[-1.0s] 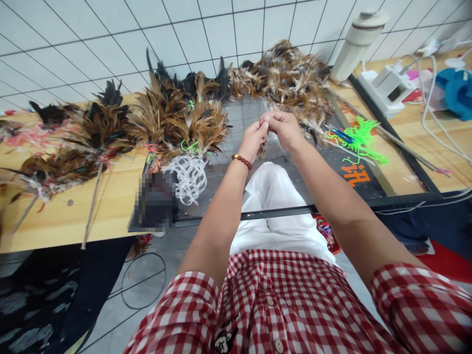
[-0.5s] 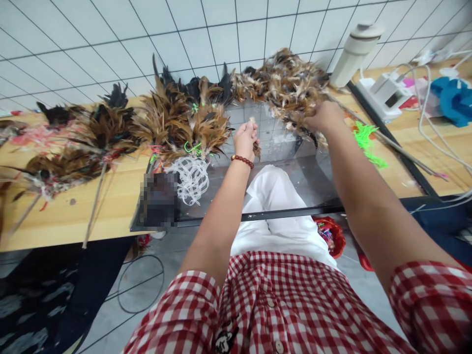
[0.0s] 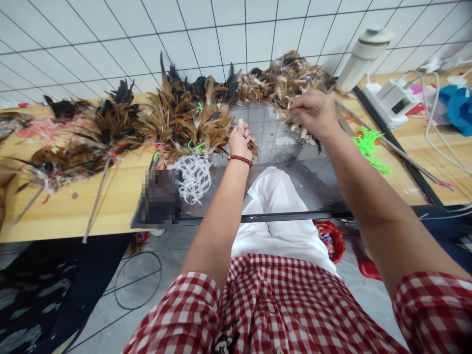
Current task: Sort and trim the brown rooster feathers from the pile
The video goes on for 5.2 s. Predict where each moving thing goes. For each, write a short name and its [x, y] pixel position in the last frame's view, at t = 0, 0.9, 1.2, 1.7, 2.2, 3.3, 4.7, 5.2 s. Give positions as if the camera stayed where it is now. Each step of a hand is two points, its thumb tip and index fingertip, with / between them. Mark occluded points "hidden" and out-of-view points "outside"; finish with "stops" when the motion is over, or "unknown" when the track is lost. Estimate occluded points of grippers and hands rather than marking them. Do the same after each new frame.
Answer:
small bunch of brown feathers: [251, 146] [256, 144] [259, 147] [260, 137] [265, 138] [271, 146] hidden hidden
single pale brown feather: [288, 114] [263, 116] [268, 117] [269, 108] [266, 130] hidden hidden hidden
left hand: [237, 117]/[245, 123] [251, 116]/[254, 126] [258, 118]/[263, 125] [263, 124]/[264, 129] [262, 123]/[260, 129] [278, 118]/[278, 133] unknown
right hand: [290, 110]/[287, 113] [262, 136]/[269, 141] [260, 140]/[267, 145] [276, 125]/[272, 95] [262, 125]/[268, 133] [277, 120]/[278, 126] [270, 120]/[274, 130] [336, 118]/[344, 132]

